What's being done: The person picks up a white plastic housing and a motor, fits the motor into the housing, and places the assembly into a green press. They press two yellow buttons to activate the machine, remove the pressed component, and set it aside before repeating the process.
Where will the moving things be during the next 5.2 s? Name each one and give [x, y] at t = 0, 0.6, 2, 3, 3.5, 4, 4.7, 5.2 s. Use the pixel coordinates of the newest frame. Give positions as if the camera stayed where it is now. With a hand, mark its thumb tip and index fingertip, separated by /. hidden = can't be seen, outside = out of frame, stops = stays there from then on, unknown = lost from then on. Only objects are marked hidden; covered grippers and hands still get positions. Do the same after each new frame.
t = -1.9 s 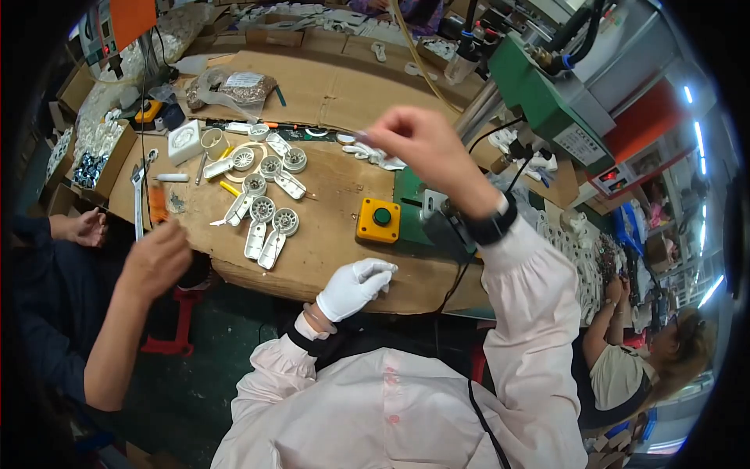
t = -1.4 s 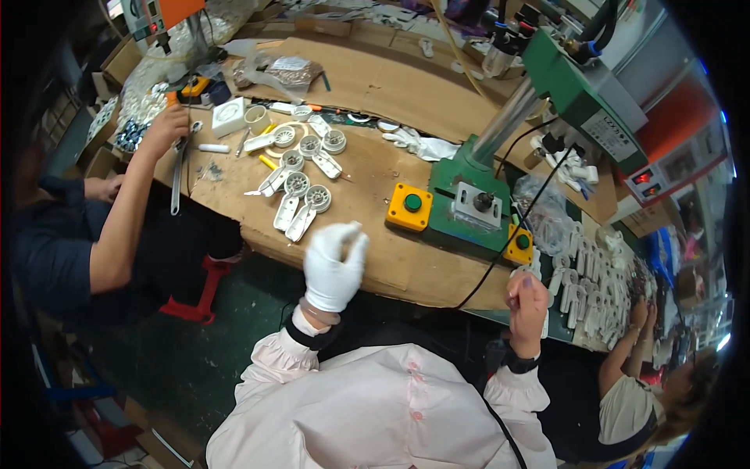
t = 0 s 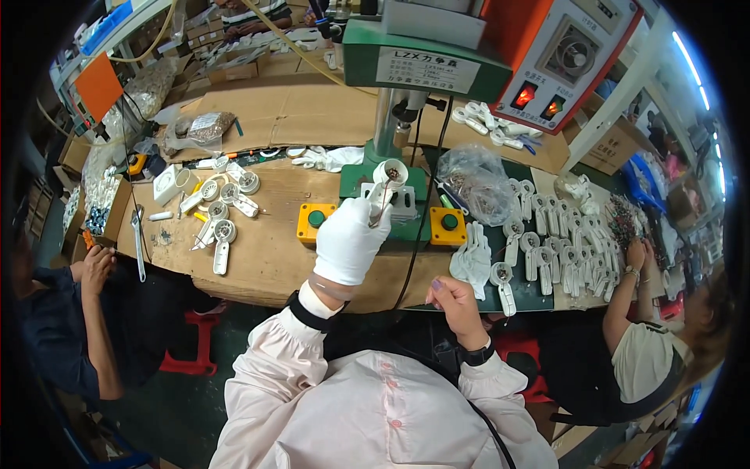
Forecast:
left hand: [386, 211]/[373, 218] [399, 217]/[379, 225] [347, 236]/[321, 202] [237, 252]/[221, 240] [275, 245]/[271, 235] [286, 242]/[281, 234] [304, 174]/[296, 176] [303, 180]/[294, 180]
right hand: [434, 281]/[429, 302] [428, 276]/[424, 296] [446, 244]/[457, 225] [451, 275]/[460, 256] [446, 281]/[453, 264] [440, 281]/[443, 268] [437, 283]/[440, 271] [433, 283]/[437, 271]

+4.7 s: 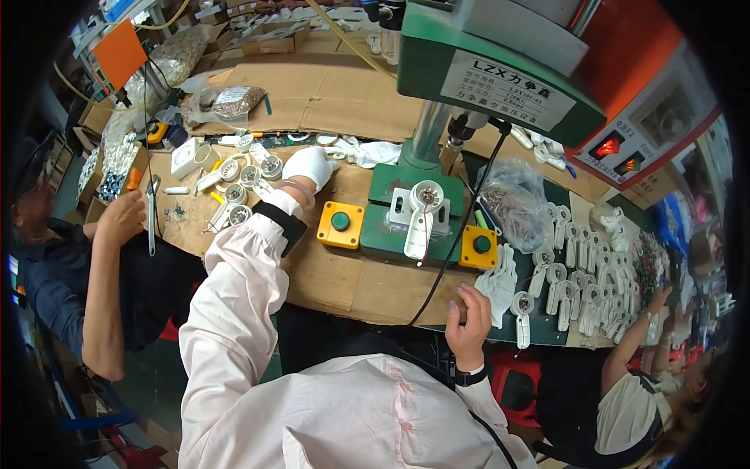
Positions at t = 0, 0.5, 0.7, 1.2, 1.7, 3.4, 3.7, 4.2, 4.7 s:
left hand: [333, 163]/[324, 164] [331, 169]/[322, 167] [321, 166]/[313, 166] [384, 272]/[380, 256] [412, 295]/[408, 266] [391, 264]/[395, 250] [386, 263]/[388, 247] [333, 240]/[316, 211] [342, 235]/[322, 201]
right hand: [456, 303]/[462, 292] [452, 302]/[459, 291] [455, 304]/[459, 292] [435, 298]/[437, 288] [412, 304]/[411, 293] [460, 224]/[456, 210] [476, 255]/[478, 240] [480, 260]/[492, 237] [481, 261]/[492, 236]

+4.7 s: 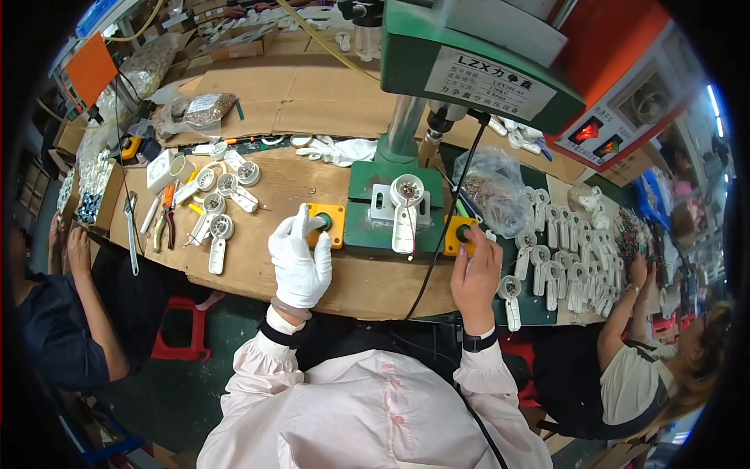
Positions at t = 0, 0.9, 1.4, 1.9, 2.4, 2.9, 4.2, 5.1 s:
white plastic fan housing with motor: [405, 210] [405, 210] [405, 210] [405, 210] [405, 210] [404, 207] [403, 217] [305, 187]
white work glove: [491, 242] [491, 242] [479, 305] [481, 318] [481, 290] [486, 320] stops
left hand: [324, 237]/[302, 204] [315, 277]/[284, 243] [463, 326]/[473, 303] [467, 329]/[470, 311] [392, 269]/[380, 242] [375, 252]/[353, 220] [394, 251]/[397, 240] [314, 253]/[316, 233]
right hand: [465, 250]/[474, 225] [491, 291]/[495, 273] [490, 309]/[490, 303] [473, 331]/[469, 325] [483, 289]/[486, 279] [403, 231]/[418, 211] [406, 236]/[420, 222] [344, 199]/[341, 189]

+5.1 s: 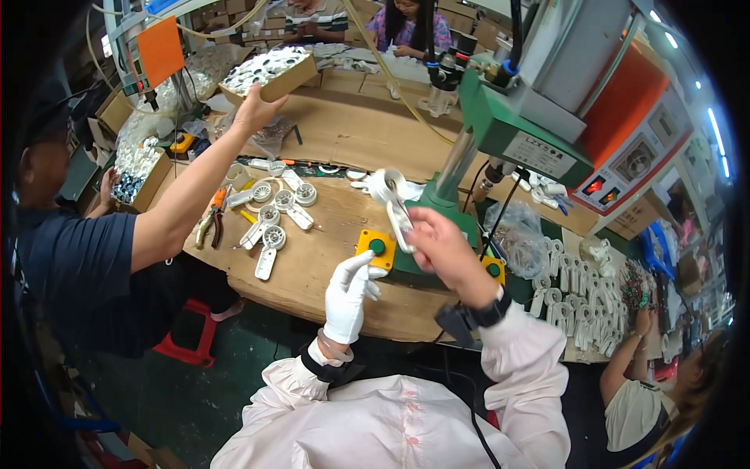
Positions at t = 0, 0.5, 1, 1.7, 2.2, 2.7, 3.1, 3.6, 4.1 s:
white plastic fan housing with motor: [396, 208] [405, 164] [395, 102] [395, 102] [395, 102] hidden hidden hidden hidden
white plastic fan housing with motor: [294, 210] [294, 210] [294, 210] [293, 211] [292, 197] [446, 257] [469, 241] [453, 240] [449, 241]
left hand: [369, 272]/[370, 255] [354, 281]/[359, 269] unknown
right hand: [404, 228]/[400, 220] [409, 169]/[407, 169] [392, 158]/[396, 151] [305, 221]/[312, 204] [306, 220]/[311, 205] [448, 290]/[459, 271] [468, 270]/[478, 252] [444, 266]/[457, 251] [438, 268]/[450, 257]

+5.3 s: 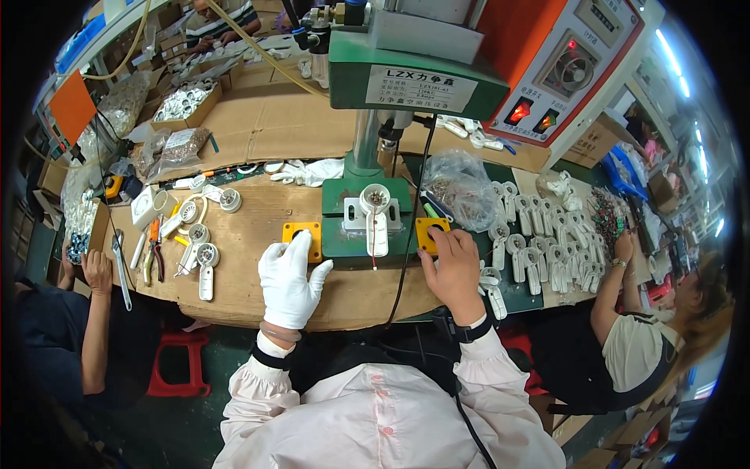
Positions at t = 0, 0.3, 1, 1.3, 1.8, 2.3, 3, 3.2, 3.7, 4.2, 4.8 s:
left hand: [324, 267]/[305, 234] [311, 270]/[285, 244] [292, 269]/[269, 247] stops
right hand: [429, 254]/[435, 231] [431, 264]/[438, 244] [427, 267]/[431, 251] [431, 277]/[434, 265] [429, 293]/[429, 287] [427, 292]/[428, 286] [432, 286]/[433, 283] [414, 278]/[412, 261] [388, 269]/[375, 251] [388, 269]/[382, 253] [466, 296]/[491, 269]

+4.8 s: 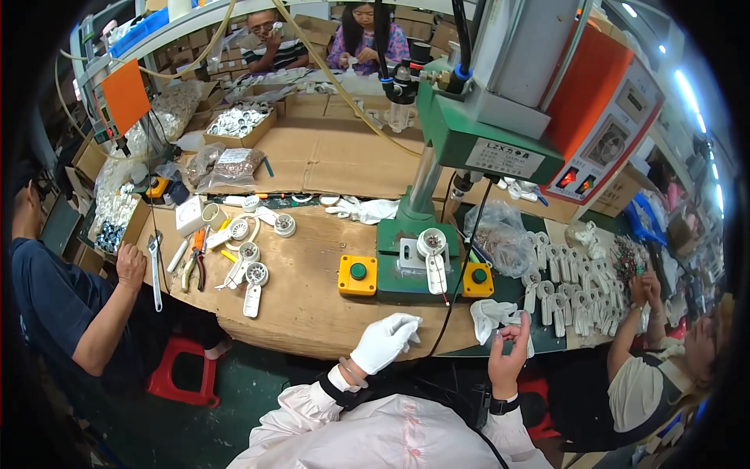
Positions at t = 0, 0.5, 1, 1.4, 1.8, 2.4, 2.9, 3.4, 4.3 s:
left hand: [413, 325]/[420, 323] [410, 320]/[417, 320] [406, 318]/[416, 320] [387, 309]/[394, 314] [383, 310]/[390, 313] [379, 308]/[373, 315] [382, 319]/[361, 327] [369, 310]/[361, 331] [412, 289]/[424, 295]
right hand: [499, 335]/[524, 312] [503, 340]/[511, 327] [461, 342]/[461, 340] [450, 341]/[451, 336] [526, 340]/[539, 327] [451, 342]/[461, 351] [445, 346]/[458, 356] [457, 346]/[463, 354] [447, 303]/[460, 280]

